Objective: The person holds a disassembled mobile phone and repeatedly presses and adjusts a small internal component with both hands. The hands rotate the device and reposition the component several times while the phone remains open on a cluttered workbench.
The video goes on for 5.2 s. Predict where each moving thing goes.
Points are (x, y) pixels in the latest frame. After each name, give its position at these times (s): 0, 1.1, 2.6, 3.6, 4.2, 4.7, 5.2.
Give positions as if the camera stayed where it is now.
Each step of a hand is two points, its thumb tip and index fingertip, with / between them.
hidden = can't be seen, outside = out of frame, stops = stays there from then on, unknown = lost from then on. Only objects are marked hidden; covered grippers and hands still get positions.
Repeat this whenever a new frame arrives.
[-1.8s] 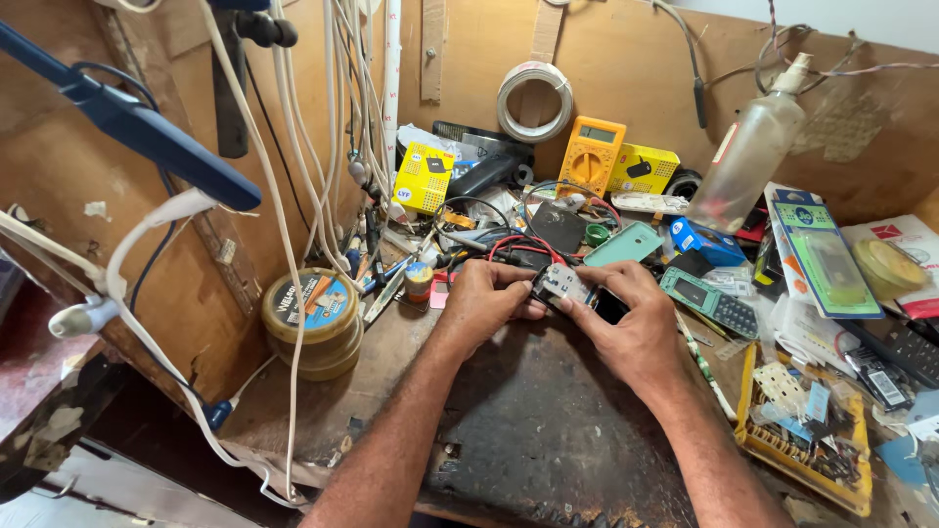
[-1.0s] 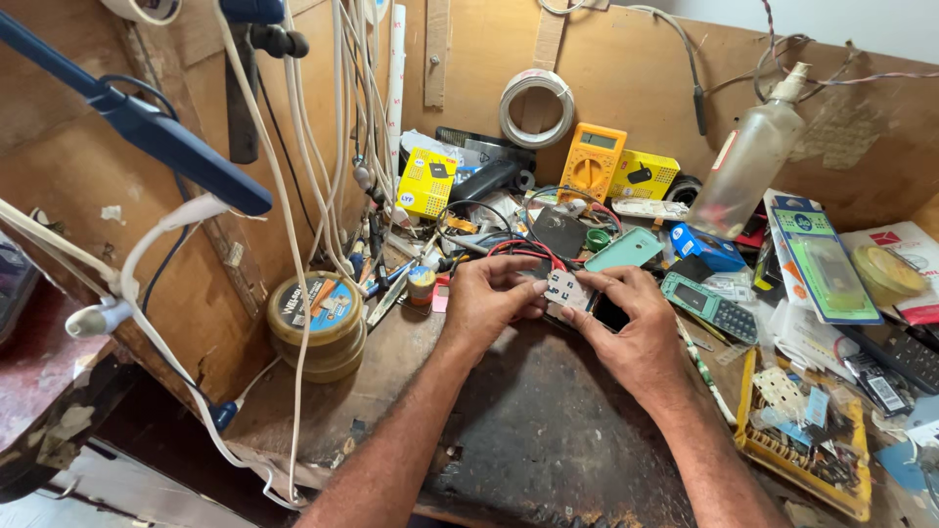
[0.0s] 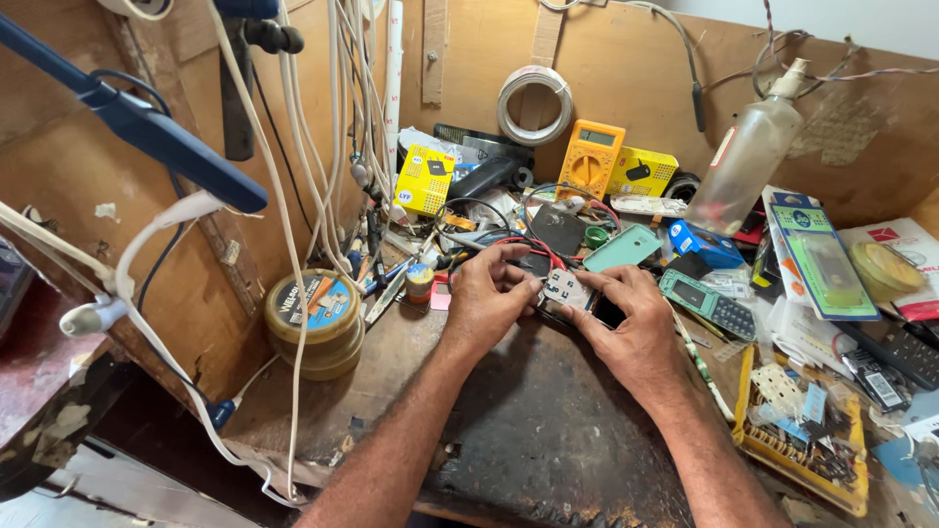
small white-faced phone circuit board: (568, 289) (589, 278) (583, 287) (582, 302) stops
left hand: (537, 279)/(527, 246) (561, 272)/(567, 256) (557, 278)/(554, 261) (556, 293)/(557, 275) stops
right hand: (569, 312)/(578, 273) (586, 297)/(602, 269) (583, 300)/(592, 277) (584, 313)/(589, 290) stops

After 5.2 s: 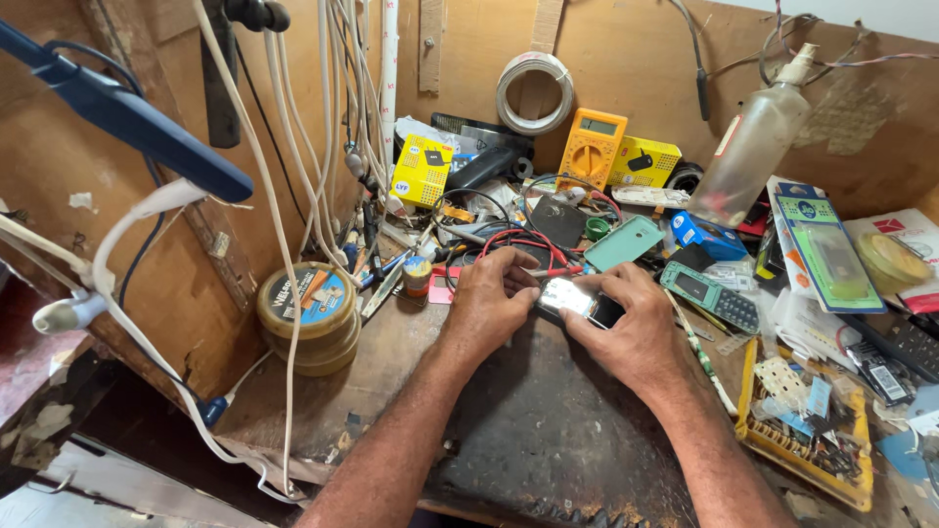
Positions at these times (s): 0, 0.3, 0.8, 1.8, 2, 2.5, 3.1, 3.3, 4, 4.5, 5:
black disassembled mobile phone: (578, 305) (577, 306) (578, 307) (571, 307) (569, 308) (567, 308) (567, 311) (568, 310) (563, 315) (572, 318) (589, 324)
small white-faced phone circuit board: (566, 296) (565, 297) (564, 298) (556, 299) (555, 299) (550, 297) (547, 298) (549, 299) (539, 302) (544, 304) (564, 309)
left hand: (534, 290)/(535, 266) (534, 291)/(537, 266) (536, 288)/(540, 263) (527, 285)/(531, 263) (531, 282)/(531, 262) (515, 284)/(522, 255) (518, 289)/(509, 253) (525, 286)/(517, 250) (516, 283)/(505, 246) (516, 288)/(509, 250) (528, 285)/(519, 250)
right hand: (566, 314)/(579, 282) (567, 315)/(578, 282) (566, 318)/(577, 288) (557, 318)/(565, 291) (554, 318)/(564, 291) (546, 320)/(559, 288) (542, 325)/(557, 289) (542, 319)/(556, 283) (533, 324)/(551, 288) (547, 330)/(565, 292) (551, 362)/(578, 297)

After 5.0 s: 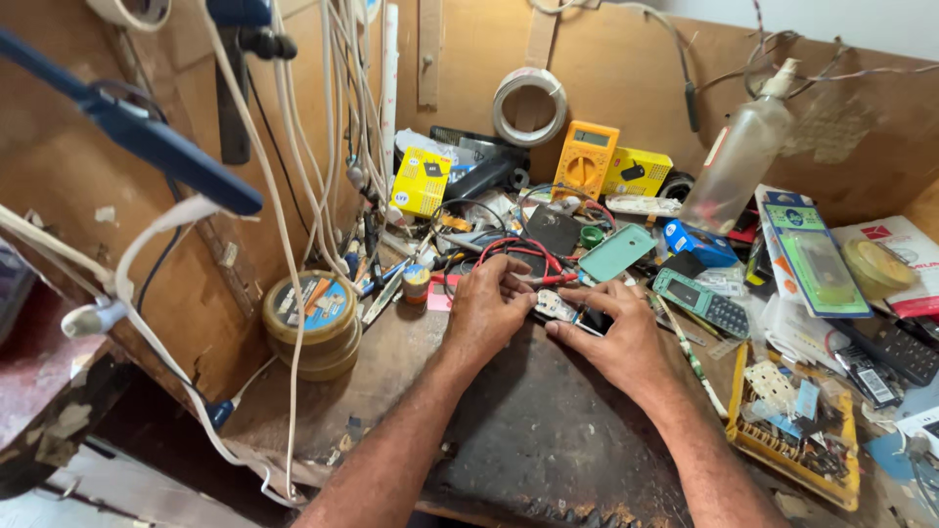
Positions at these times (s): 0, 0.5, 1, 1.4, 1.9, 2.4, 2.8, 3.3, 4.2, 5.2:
black disassembled mobile phone: (569, 314) (609, 282) (591, 287) (595, 288) (589, 284) (590, 290) (590, 295) stops
small white-faced phone circuit board: (555, 305) (592, 268) (577, 273) stops
left hand: (533, 291)/(527, 269) (580, 248)/(573, 229) (585, 263)/(585, 251) (579, 263)/(582, 254) (575, 275)/(581, 250) (575, 279)/(584, 252) (574, 280)/(582, 250) (574, 275)/(582, 247) (573, 285)/(582, 254) (576, 285)/(585, 255)
right hand: (547, 334)/(563, 298) (584, 293)/(600, 258) (577, 299)/(588, 264) (579, 295)/(594, 269) (577, 295)/(592, 270) (577, 298)/(588, 269) (577, 297)/(588, 269) (578, 297)/(588, 269) (580, 296)/(596, 270) (581, 297)/(596, 274)

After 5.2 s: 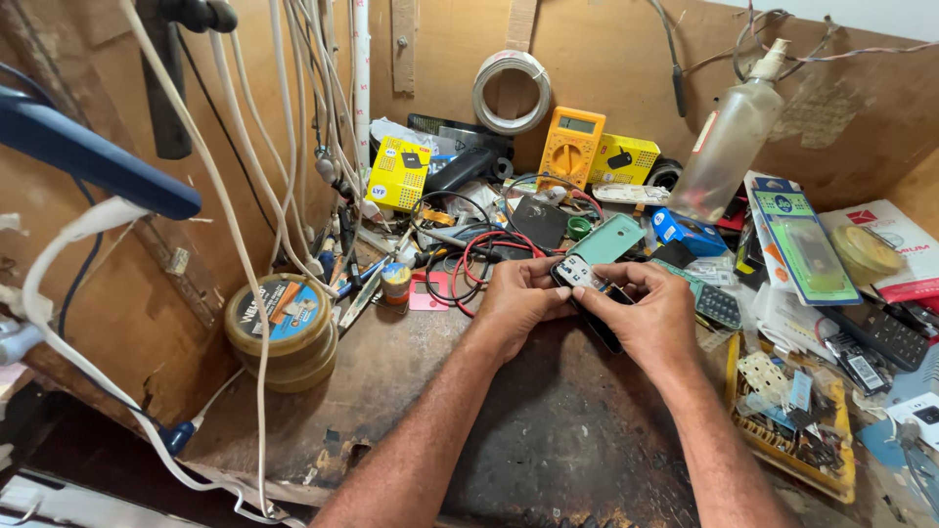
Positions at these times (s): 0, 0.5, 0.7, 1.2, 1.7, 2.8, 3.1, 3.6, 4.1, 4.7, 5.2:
left hand: (576, 281)/(585, 249) (573, 279)/(583, 247) (572, 281)/(580, 246) (572, 280)/(580, 247) (575, 280)/(582, 249) (572, 268)/(572, 260) (573, 268)/(572, 261) (578, 271)/(577, 260) (579, 273)/(579, 264) (578, 267)/(577, 266) (572, 260)/(575, 260)

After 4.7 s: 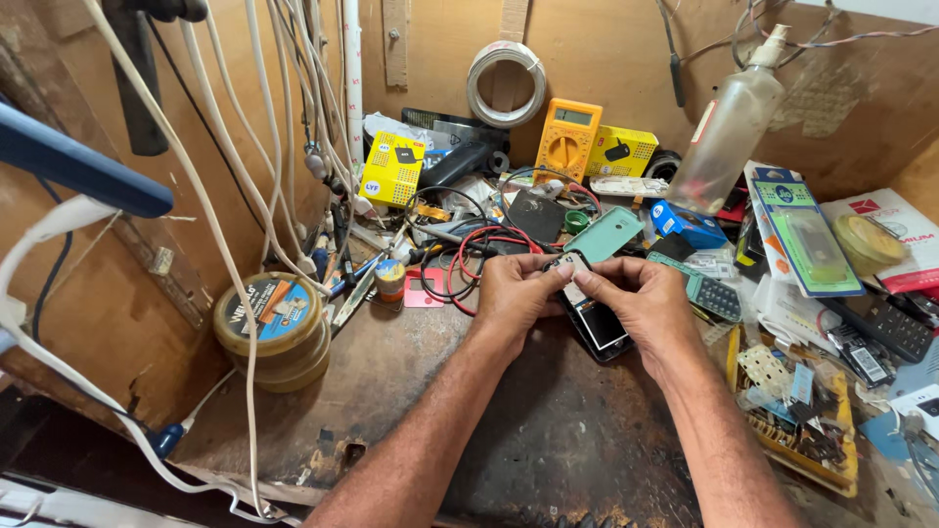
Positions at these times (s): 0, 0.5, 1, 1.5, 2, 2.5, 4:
left hand: (573, 260)/(572, 259) (567, 253)/(570, 252) (577, 268)/(580, 234) (576, 272)/(582, 234) (574, 268)/(579, 228) (573, 269)/(581, 228) (583, 276)/(584, 231)

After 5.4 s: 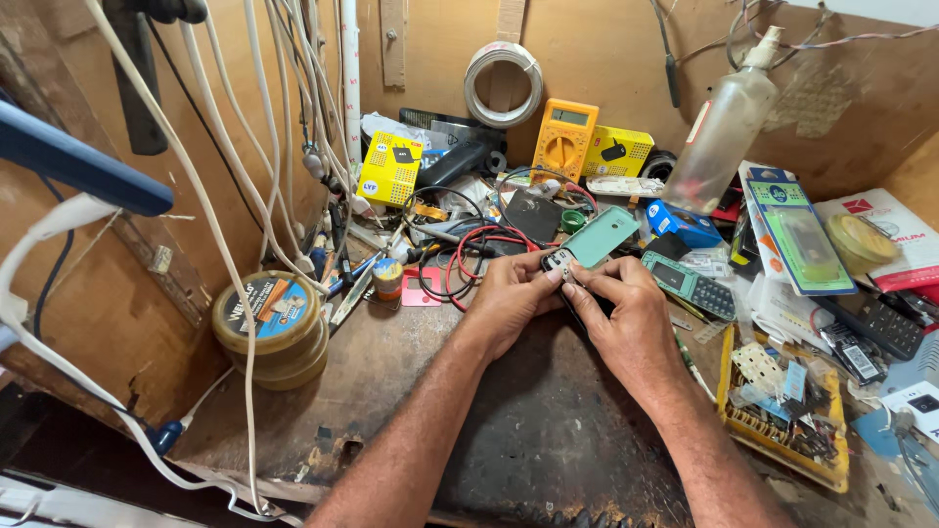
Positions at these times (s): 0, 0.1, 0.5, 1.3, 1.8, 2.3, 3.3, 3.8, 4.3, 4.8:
left hand: (570, 259)/(581, 244) (569, 258)/(579, 236) (569, 264)/(575, 226) (568, 263)/(577, 224) (565, 261)/(573, 225) (566, 264)/(575, 226) (563, 257)/(569, 230) (567, 263)/(577, 226) stops
right hand: (568, 292)/(572, 267) (568, 290)/(572, 262) (571, 282)/(590, 248) (572, 285)/(589, 255) stops

